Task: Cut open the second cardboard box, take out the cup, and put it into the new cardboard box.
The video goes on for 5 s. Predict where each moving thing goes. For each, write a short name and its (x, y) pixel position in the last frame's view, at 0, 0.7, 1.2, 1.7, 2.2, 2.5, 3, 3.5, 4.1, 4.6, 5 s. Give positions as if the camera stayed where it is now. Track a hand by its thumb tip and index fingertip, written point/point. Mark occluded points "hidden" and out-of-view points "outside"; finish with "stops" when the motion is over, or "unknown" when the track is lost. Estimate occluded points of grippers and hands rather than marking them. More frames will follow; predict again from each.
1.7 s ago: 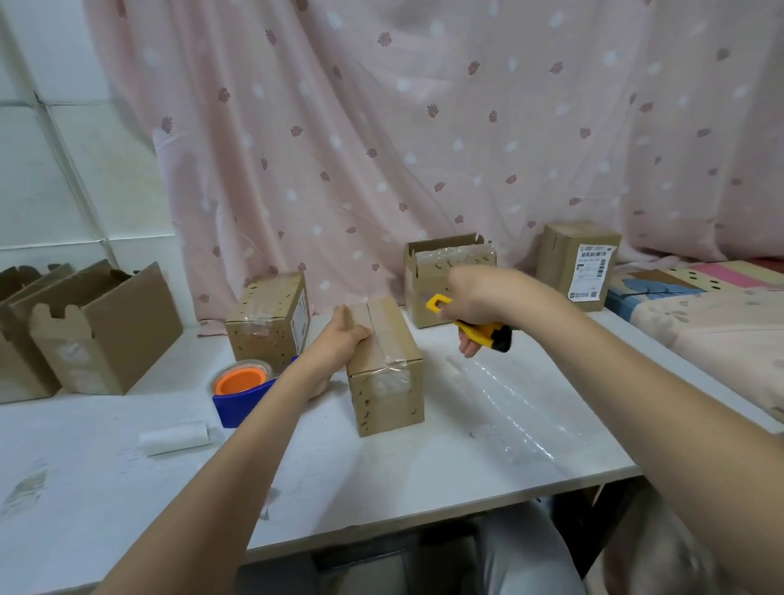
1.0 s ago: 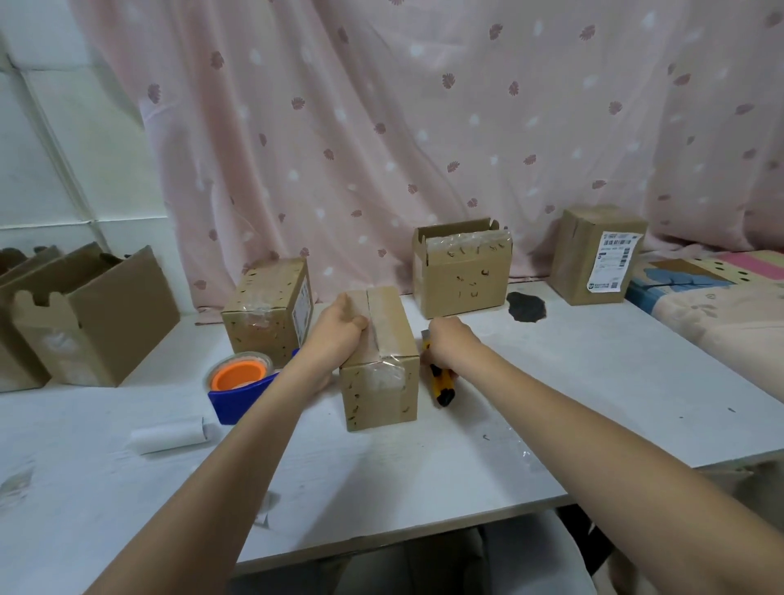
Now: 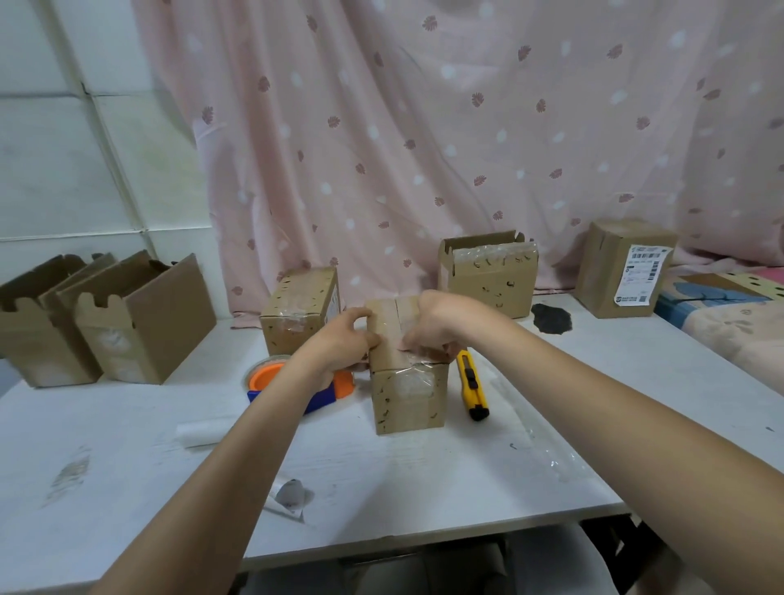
left hand: (379, 336)/(373, 313) (386, 341)/(379, 314) (385, 336)/(378, 311) (411, 337)/(387, 327) (387, 314)/(379, 335) (381, 313)/(377, 334) (404, 319)/(394, 292) (387, 314)/(390, 297) (419, 329)/(378, 310) (416, 332)/(392, 330) (400, 314)/(388, 318)
right hand: (398, 348)/(421, 341) (402, 348)/(417, 339) (394, 326)/(411, 316) (415, 327)/(420, 335) (421, 319)/(425, 327) (425, 320)/(422, 334) (423, 313)/(421, 329) (411, 329)/(420, 333) (429, 327)/(430, 323) (407, 311)/(425, 299) (436, 283)/(436, 291)

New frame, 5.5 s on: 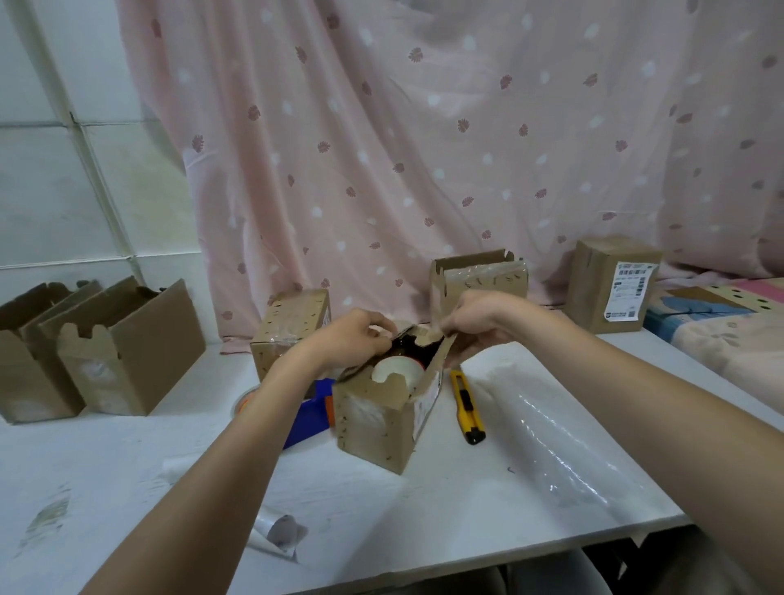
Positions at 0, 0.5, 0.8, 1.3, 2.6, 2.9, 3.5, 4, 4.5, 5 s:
yellow utility knife: (466, 405) (466, 405) (466, 405) (466, 405) (498, 418) (486, 418) (468, 333) (470, 373) (457, 403) (448, 402)
taped cardboard box with punctures and shipping label: (390, 400) (413, 399) (412, 389) (421, 391) (398, 372) (398, 372) (398, 365) stops
left hand: (388, 338)/(397, 331) (386, 362)/(420, 347) (380, 285)/(387, 293) (415, 309)/(384, 306) (404, 379)/(374, 323) (405, 378)/(373, 321) (399, 376)/(366, 316) (399, 379)/(362, 306) (396, 381)/(356, 309) (394, 380)/(356, 314)
right hand: (444, 332)/(445, 343) (438, 343)/(412, 321) (445, 344)/(444, 344) (428, 357)/(453, 349) (481, 381)/(475, 380) (473, 388)/(468, 385) (460, 321)/(461, 335) (458, 373)/(456, 365) (442, 392)/(450, 398) (436, 390)/(448, 409)

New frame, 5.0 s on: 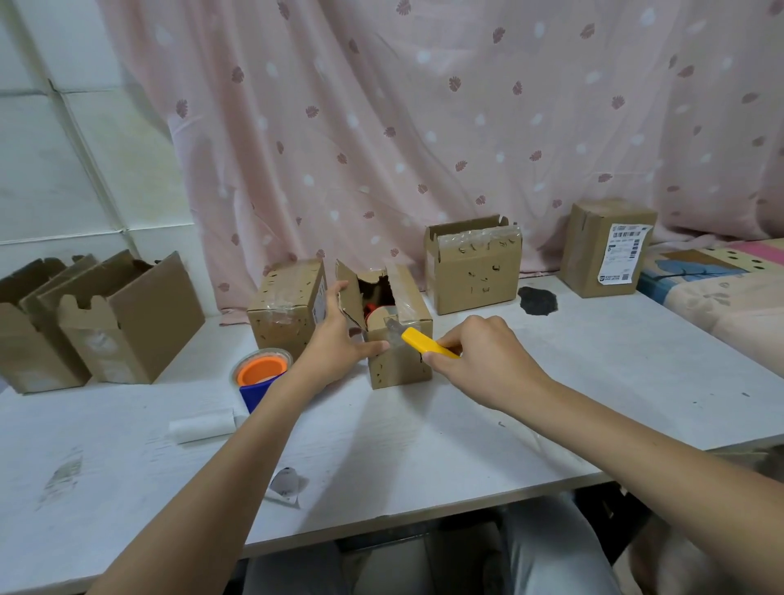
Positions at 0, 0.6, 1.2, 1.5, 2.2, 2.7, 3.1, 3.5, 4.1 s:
yellow utility knife: (434, 350) (427, 343) (439, 347) (429, 339) (458, 343) (469, 375) (459, 376) (462, 378) (454, 369)
right hand: (427, 348)/(440, 367) (416, 342)/(437, 357) (434, 348)/(465, 370) (419, 337)/(444, 352) (455, 341)/(483, 362) (461, 351)/(440, 373) (449, 354)/(425, 373) (437, 358)/(425, 376) (431, 348)/(420, 366)

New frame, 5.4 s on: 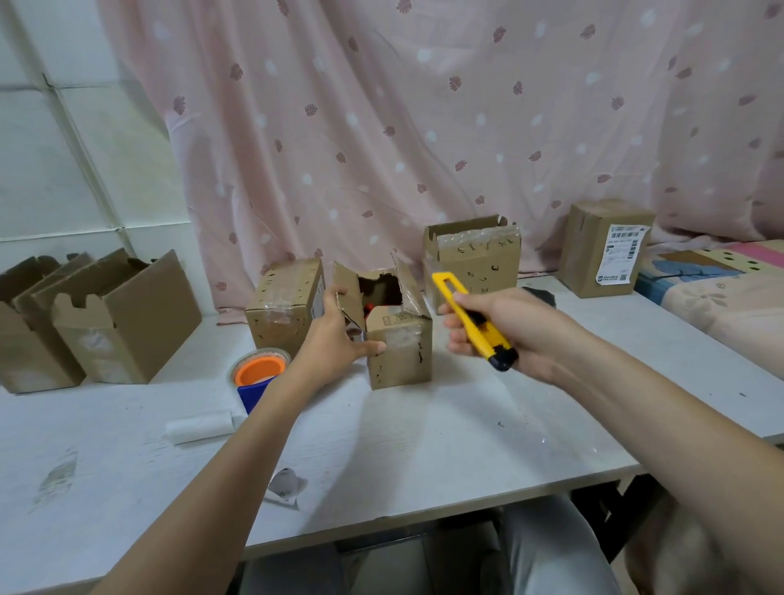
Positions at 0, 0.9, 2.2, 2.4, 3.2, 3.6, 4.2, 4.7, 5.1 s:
yellow utility knife: (475, 321) (450, 366) (483, 383) stops
taped cardboard box with punctures and shipping label: (391, 325) (382, 346) (401, 356) (407, 355) (412, 341) (420, 339) (413, 339) (419, 344) (434, 341)
left hand: (386, 345)/(350, 292) (369, 324)/(344, 296) (368, 328)/(335, 319) (361, 327)/(341, 338) (350, 338)/(367, 331) (369, 356)/(358, 304) (383, 392)/(357, 304) (389, 408)/(363, 312) (403, 408)/(374, 312)
right hand: (449, 300)/(436, 322) (451, 345)/(458, 348) (449, 304)/(463, 325) (470, 267)/(485, 286) (464, 326)/(461, 314) (478, 321)/(465, 323) (434, 308)/(426, 319) (392, 360)/(421, 343) (374, 362)/(427, 325)

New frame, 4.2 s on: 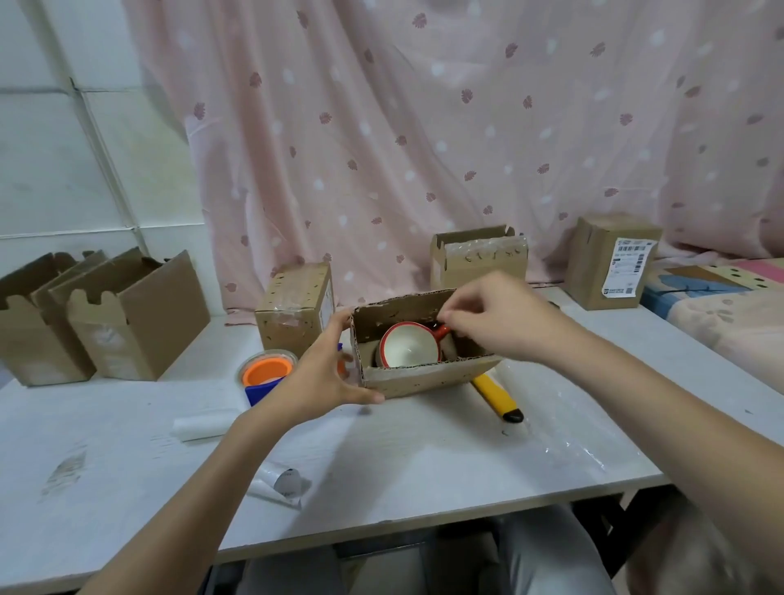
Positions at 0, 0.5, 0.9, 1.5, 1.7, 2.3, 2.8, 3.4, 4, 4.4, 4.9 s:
taped cardboard box with punctures and shipping label: (420, 345) (426, 350) (441, 347) (439, 338) (429, 329) (399, 263) (409, 261) (446, 248) (542, 257) (519, 274) (497, 274)
open cardboard box with curved cuts and taped flap: (479, 260) (479, 260) (479, 260) (479, 260) (479, 260) (479, 260) (479, 260) (479, 260) (479, 260) (459, 273) (445, 261)
white cup with red rim and handle: (409, 347) (410, 356) (413, 352) (415, 338) (419, 327) (480, 286) (433, 378) (423, 379) stops
left hand: (389, 396)/(366, 308) (395, 412)/(372, 316) (408, 413)/(382, 317) (407, 397)/(375, 304) (405, 382)/(367, 296) (371, 299)/(337, 235) (382, 272)/(341, 221) (414, 256)/(378, 211) (459, 211)/(455, 215) (443, 269)/(454, 240) (432, 250)/(438, 239)
right hand: (442, 315)/(434, 326) (398, 364)/(427, 349) (380, 366)/(433, 331) (393, 342)/(433, 336) (403, 318)/(450, 319) (470, 263)/(494, 272) (410, 375)/(441, 355) (477, 274)/(506, 287) (563, 270)/(575, 256) (539, 286)/(551, 274) (516, 285)/(525, 272)

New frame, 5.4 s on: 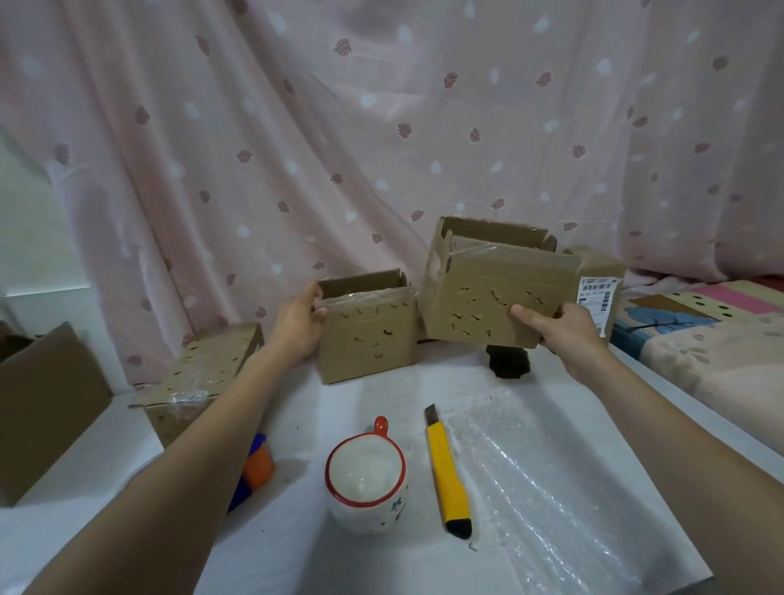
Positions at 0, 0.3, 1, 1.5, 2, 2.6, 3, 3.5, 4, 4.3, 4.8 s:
taped cardboard box with punctures and shipping label: (496, 285) (472, 313) (457, 319) (452, 319) (434, 322) (434, 325) (443, 283) (424, 276) (343, 351) (345, 357) (346, 362)
open cardboard box with curved cuts and taped flap: (366, 328) (355, 333) (357, 329) (353, 329) (330, 331) (324, 333) (322, 329) (316, 328) (317, 282) (320, 284) (304, 290)
left hand: (321, 306)/(321, 303) (310, 312)/(310, 308) (312, 311)/(302, 307) (316, 310)/(312, 307) (288, 314)/(289, 305) (303, 319)/(320, 289) (295, 313)/(322, 276) (286, 308)/(309, 283) (276, 291)/(299, 293) (296, 310)/(306, 298) (292, 306)/(305, 298)
right hand: (510, 305)/(527, 292) (482, 329)/(497, 319) (475, 334)/(493, 319) (463, 329)/(489, 312) (445, 330)/(482, 310) (444, 312)/(429, 313) (451, 281)/(427, 270) (431, 275)/(398, 245) (349, 336)/(315, 316) (339, 340)/(320, 330) (352, 301)/(340, 295)

